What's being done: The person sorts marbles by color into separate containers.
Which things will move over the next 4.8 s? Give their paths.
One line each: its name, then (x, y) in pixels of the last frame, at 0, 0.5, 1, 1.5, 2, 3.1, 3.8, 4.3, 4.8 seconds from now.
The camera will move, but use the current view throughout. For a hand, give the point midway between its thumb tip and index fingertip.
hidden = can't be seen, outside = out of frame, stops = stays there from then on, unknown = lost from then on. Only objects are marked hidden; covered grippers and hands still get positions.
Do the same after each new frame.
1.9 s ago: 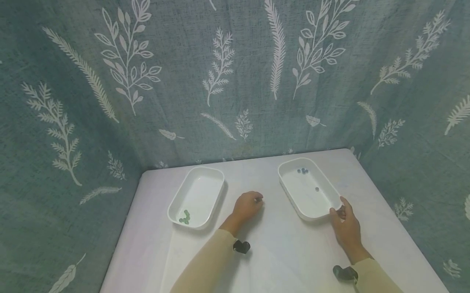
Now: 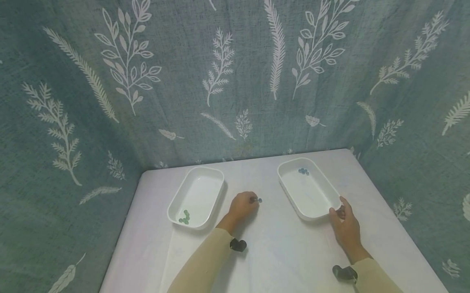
blue glass marble: (256, 199) (259, 198) (265, 196) (276, 194) (285, 193) (293, 195) (294, 195) (294, 195) (318, 197)
left hand: (251, 199) (256, 197) (264, 195) (273, 193) (281, 193) (288, 194) stops

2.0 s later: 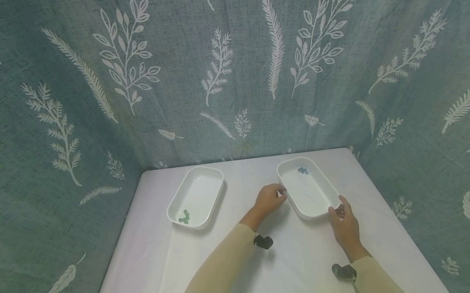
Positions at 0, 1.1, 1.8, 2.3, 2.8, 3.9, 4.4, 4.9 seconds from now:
blue glass marble: (283, 192) (291, 194) (291, 193) (291, 193) (314, 197) stops
left hand: (280, 192) (287, 194) (287, 194) (287, 194) (285, 193) (256, 197) stops

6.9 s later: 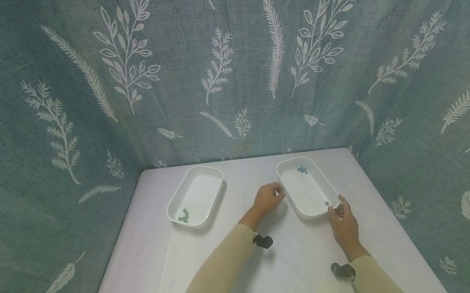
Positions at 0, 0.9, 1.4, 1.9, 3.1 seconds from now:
blue glass marble: (281, 191) (288, 192) (288, 192) (289, 193) (304, 195)

